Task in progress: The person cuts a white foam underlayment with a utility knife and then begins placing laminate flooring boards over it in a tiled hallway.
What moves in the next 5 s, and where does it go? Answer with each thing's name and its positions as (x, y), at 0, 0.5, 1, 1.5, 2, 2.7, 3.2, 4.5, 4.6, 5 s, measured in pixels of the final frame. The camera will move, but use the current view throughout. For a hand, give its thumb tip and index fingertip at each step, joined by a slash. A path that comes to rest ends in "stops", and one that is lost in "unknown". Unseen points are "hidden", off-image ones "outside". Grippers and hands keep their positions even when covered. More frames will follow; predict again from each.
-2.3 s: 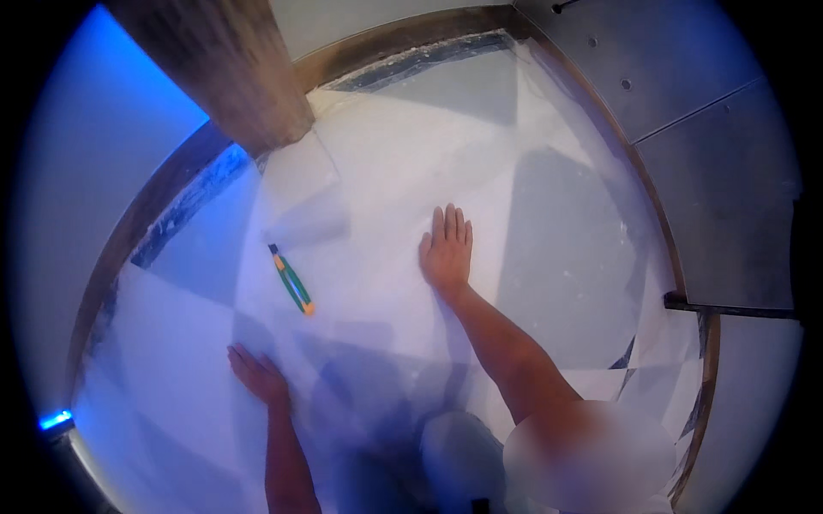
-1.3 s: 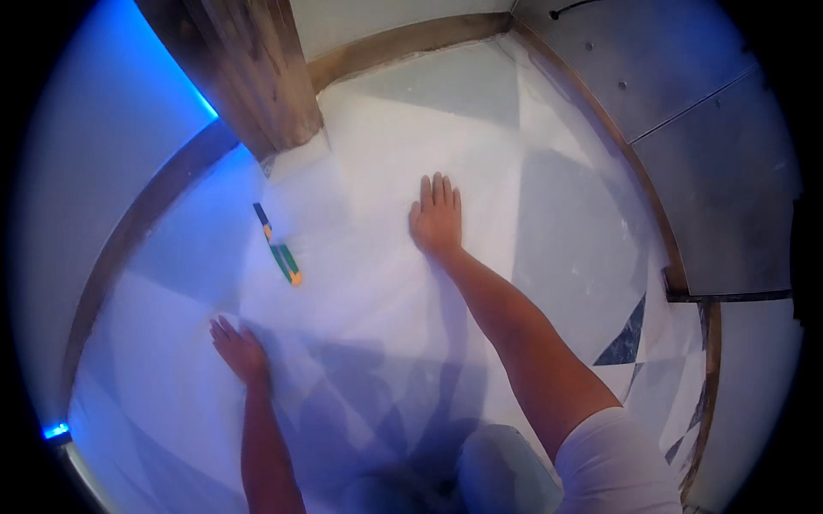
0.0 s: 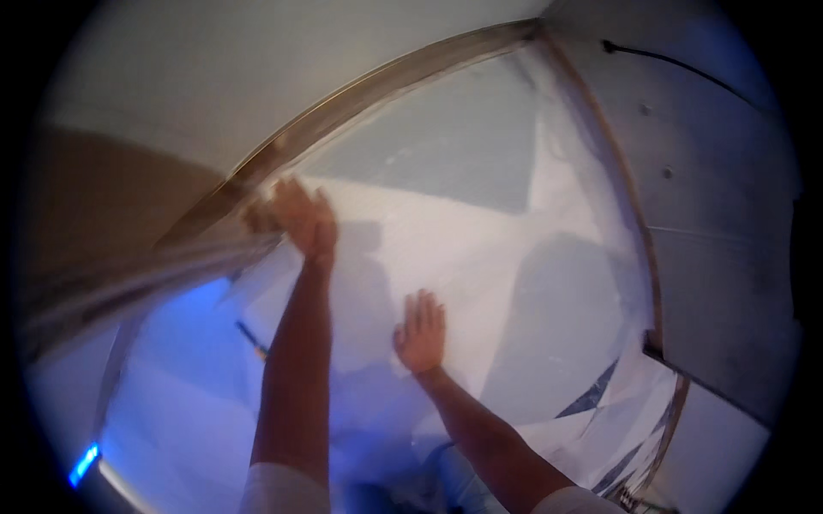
left hand: (318, 192)/(291, 178) (313, 194)/(288, 180) (324, 196)/(296, 178) (344, 242)/(317, 217) (339, 255)/(304, 231) (287, 449)/(269, 449) (239, 440)/(226, 442) (156, 321)/(143, 315) stops
right hand: (402, 326)/(411, 296) (454, 295)/(463, 267) (483, 252)/(500, 225) (491, 250)/(505, 224) (496, 246)/(510, 221) (498, 225)/(512, 204) (290, 362)/(273, 348) stops

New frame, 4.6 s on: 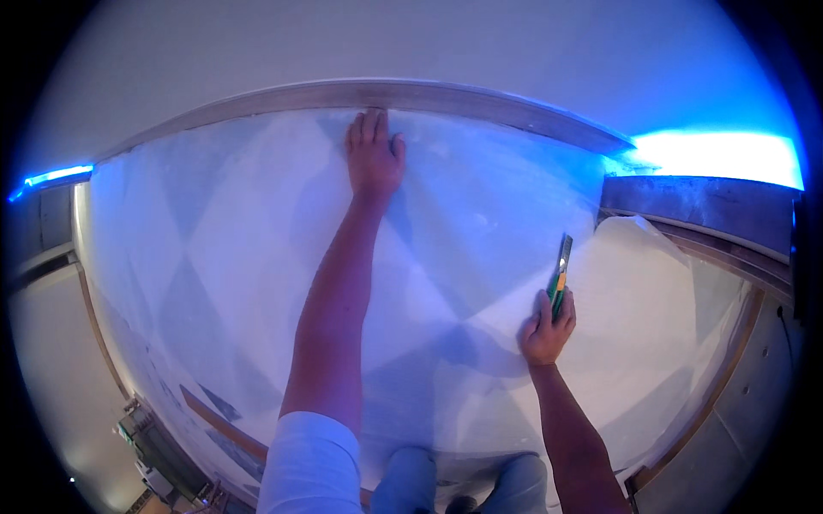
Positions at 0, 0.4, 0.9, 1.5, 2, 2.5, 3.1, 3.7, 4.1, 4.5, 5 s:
green and yellow utility knife: (561, 279) (560, 280) (557, 280) (559, 281) (558, 280) (522, 370) (463, 456) stops
reddish-brown laminate board: (244, 442) (244, 442) (244, 442) (244, 442) (244, 442) (244, 442) (244, 442) (244, 442) (244, 442) (288, 481) (287, 498)
left hand: (399, 135)/(383, 113) (398, 138)/(391, 115) (394, 135)/(385, 110) (491, 199)/(499, 165) (412, 365)/(411, 342) (359, 503)/(353, 498) (372, 501)/(377, 499) (387, 480)/(385, 478) (387, 480)/(386, 480) (377, 492)/(383, 491) outside
right hand: (540, 316)/(545, 292) (539, 318)/(544, 294) (537, 316)/(541, 292) (537, 317)/(541, 294) (536, 308)/(542, 286) (521, 377)/(527, 364) (477, 448)/(482, 434) (512, 510)/(518, 501) (502, 511)/(507, 502) (506, 503)/(511, 495) outside

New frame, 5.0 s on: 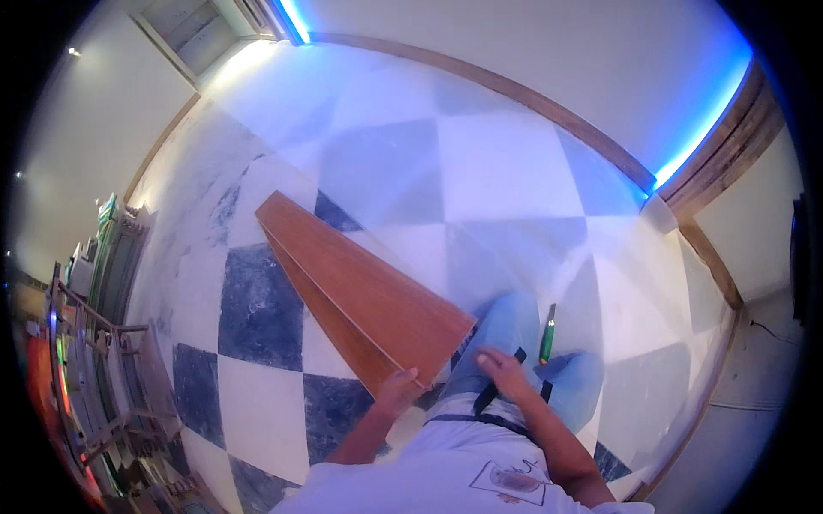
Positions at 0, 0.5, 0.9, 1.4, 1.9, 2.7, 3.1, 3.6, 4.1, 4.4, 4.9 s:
green and yellow utility knife: (548, 337) (548, 337) (548, 337) (548, 337) (548, 337) (548, 337) (548, 337) (548, 337) (548, 337) (538, 332) (608, 341)
reddish-brown laminate board: (360, 290) (437, 307) (497, 323) (593, 308) (643, 272) (664, 292) (666, 292) (664, 281) stops
left hand: (416, 372)/(424, 365) (382, 318)/(401, 305) (382, 287)/(384, 272) (450, 242)/(455, 233) (601, 260)/(602, 254) (603, 238)/(602, 233) (601, 237)/(600, 233) (600, 259)/(604, 239) (591, 260)/(593, 243) (472, 289)/(465, 288) (430, 312)/(426, 317)
right hand: (485, 358)/(482, 349) (521, 395)/(516, 376) (600, 414)/(592, 394) (681, 400)/(675, 391) (659, 318)/(659, 317) (676, 335)/(673, 331) (676, 335)/(669, 337) (680, 335)/(673, 340) (587, 322)/(588, 325) (525, 341)/(530, 340) (597, 343)/(602, 348)

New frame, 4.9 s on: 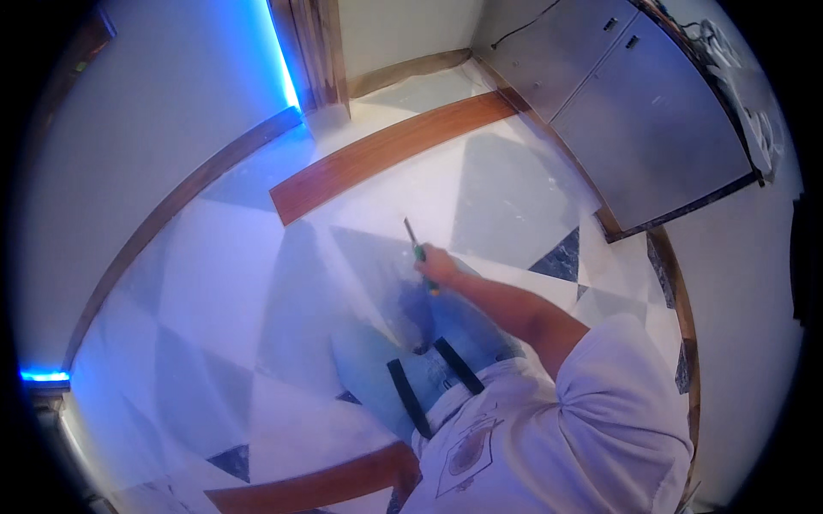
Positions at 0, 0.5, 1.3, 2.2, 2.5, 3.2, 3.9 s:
green and yellow utility knife: (420, 254) (527, 325) (505, 338) (501, 329) (502, 320) (511, 277) (499, 264)
left hand: (339, 413)/(343, 416) (356, 409)/(358, 411) (357, 429)/(359, 430) (378, 450)/(381, 448) (389, 458)/(390, 455) (417, 443)/(417, 440) (419, 443)/(417, 447)
right hand: (419, 264)/(427, 257) (519, 329)/(524, 326) (494, 363)/(495, 360) (500, 344)/(505, 341) (496, 337)/(500, 337) (510, 290)/(511, 296) (500, 280)/(503, 279)

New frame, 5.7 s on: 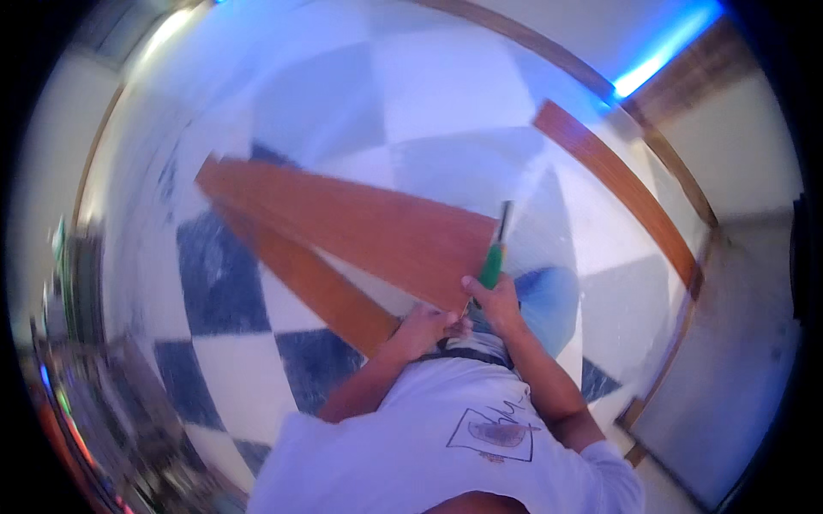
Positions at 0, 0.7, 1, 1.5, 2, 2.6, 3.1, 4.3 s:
green and yellow utility knife: (494, 256) (644, 314) (638, 353) (613, 300) (602, 320) (599, 313) (572, 349) (496, 250)
reddish-brown laminate board: (354, 225) (458, 257) (495, 242) (530, 225) (526, 258) (531, 247) (536, 217) (536, 217)
left hand: (443, 312)/(454, 308) (341, 243)/(331, 228) (390, 212)/(389, 199) (506, 218)/(506, 212) (508, 260)/(510, 253) (488, 228)/(485, 229) (335, 325)/(338, 328) (374, 339)/(368, 341)
right hand: (465, 279)/(467, 284) (620, 318)/(614, 313) (641, 345)/(636, 331) (606, 285)/(606, 284) (593, 308)/(592, 309) (592, 301)/(591, 301) (564, 337)/(560, 333) (485, 273)/(483, 265)

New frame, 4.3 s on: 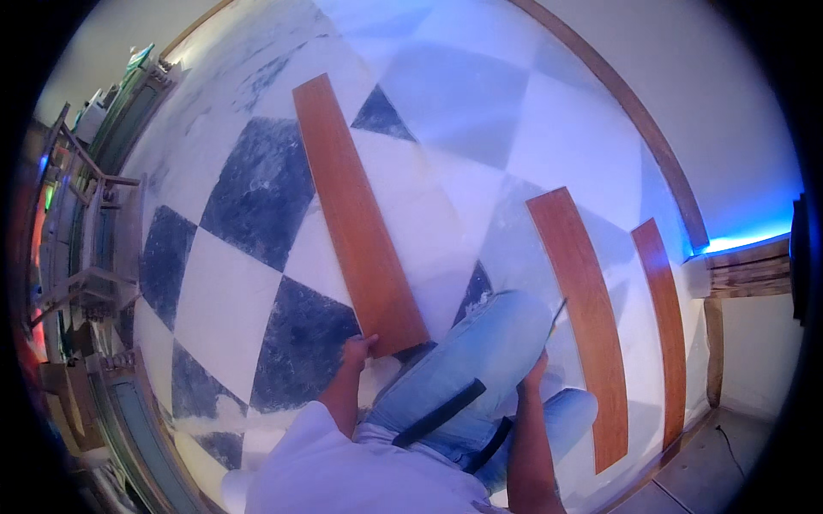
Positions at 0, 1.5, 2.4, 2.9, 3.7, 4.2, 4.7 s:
green and yellow utility knife: (549, 333) outside hidden hidden outside outside outside
reddish-brown laminate board: (354, 218) outside outside outside outside outside outside
left hand: (378, 339)/(369, 337) outside/(355, 10) outside outside outside outside outside
right hand: (527, 347)/(528, 338) outside unknown

